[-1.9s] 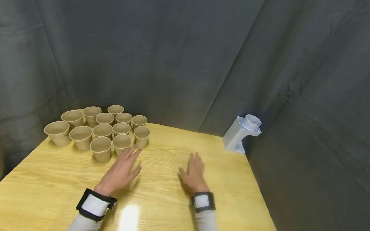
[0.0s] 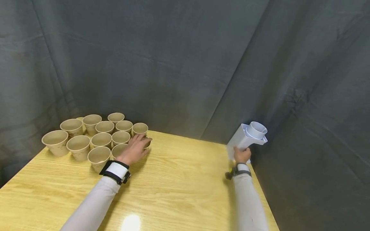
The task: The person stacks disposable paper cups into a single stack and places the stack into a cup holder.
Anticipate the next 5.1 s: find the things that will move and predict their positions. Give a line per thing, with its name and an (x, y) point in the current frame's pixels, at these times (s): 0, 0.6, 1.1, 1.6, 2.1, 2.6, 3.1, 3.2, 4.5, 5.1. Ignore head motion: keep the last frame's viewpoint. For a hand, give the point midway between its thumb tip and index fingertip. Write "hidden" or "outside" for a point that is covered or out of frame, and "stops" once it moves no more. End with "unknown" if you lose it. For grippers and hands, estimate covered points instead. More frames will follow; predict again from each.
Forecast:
white plastic cup holder: (246, 140) (244, 141) (228, 149) (220, 158) (220, 161) stops
brown paper cup: (146, 145) (148, 152) (161, 160) (173, 168) (175, 170) (175, 169) (173, 170) stops
brown paper cup: (117, 150) (117, 150) (117, 150) (117, 150) (117, 150) (117, 150) (117, 150) (117, 150) (119, 155) (121, 161)
left hand: (151, 145) (156, 147) (170, 158) (182, 167) (184, 170) (185, 166) (162, 151) (154, 148) (128, 149) (131, 153)
right hand: (242, 148) (240, 150) (222, 157) (213, 167) (212, 171) (209, 173) (203, 200) (195, 200) (169, 170) (168, 170)

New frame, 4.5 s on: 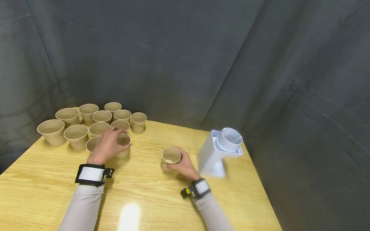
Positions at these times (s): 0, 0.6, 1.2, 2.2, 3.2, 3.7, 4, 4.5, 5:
brown paper cup: (122, 144) (124, 149) (143, 138) (168, 150) (174, 154) (175, 152) (176, 153) (176, 156) (176, 157)
left hand: (128, 139) (131, 143) (142, 134) (169, 144) (180, 151) (181, 149) (181, 150) (181, 154) (179, 154)

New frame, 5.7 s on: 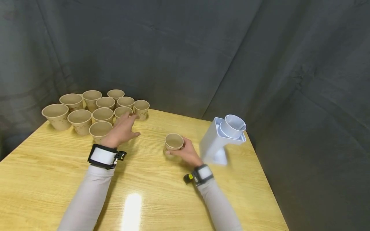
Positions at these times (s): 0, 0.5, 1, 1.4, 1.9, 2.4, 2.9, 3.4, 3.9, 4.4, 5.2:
brown paper cup: (99, 132) (103, 136) (102, 135) (106, 130) (119, 130) (136, 128) (156, 129) (168, 134) (173, 137) (175, 139) (178, 140)
left hand: (140, 126) (114, 123) (111, 127) (112, 123) (121, 116) (134, 115) (154, 119) (170, 128) (174, 132) (179, 135) (185, 139)

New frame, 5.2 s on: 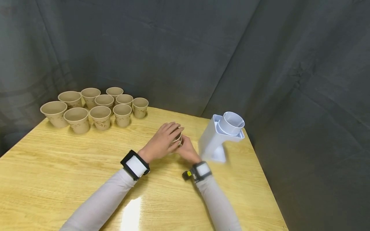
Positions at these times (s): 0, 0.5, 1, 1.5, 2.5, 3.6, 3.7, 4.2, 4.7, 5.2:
brown paper cup: (123, 115) (123, 115) (123, 115) (123, 115) (123, 119) (129, 123) (130, 124) (138, 124) (154, 121) (167, 123)
left hand: (184, 136) (183, 140) (176, 127) (143, 109) (132, 112) (136, 119) (136, 119) (142, 118) (155, 117) (166, 118)

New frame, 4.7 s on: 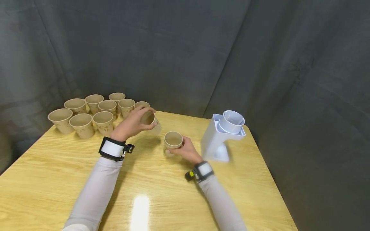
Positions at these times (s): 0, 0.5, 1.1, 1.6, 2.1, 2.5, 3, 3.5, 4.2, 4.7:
brown paper cup: (151, 122) (162, 123) (169, 130) (173, 134) (175, 136) (175, 136) (177, 136) (178, 137) (179, 140) (178, 140)
left hand: (155, 119) (165, 119) (174, 127) (178, 133) (180, 134) (180, 135) (182, 135) (183, 136) (185, 142) (186, 141)

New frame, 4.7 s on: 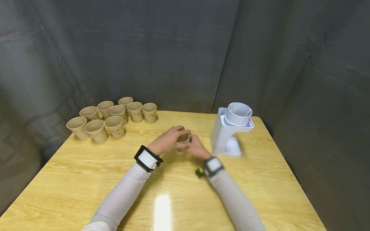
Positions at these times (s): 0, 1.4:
left hand: (192, 138) (129, 115)

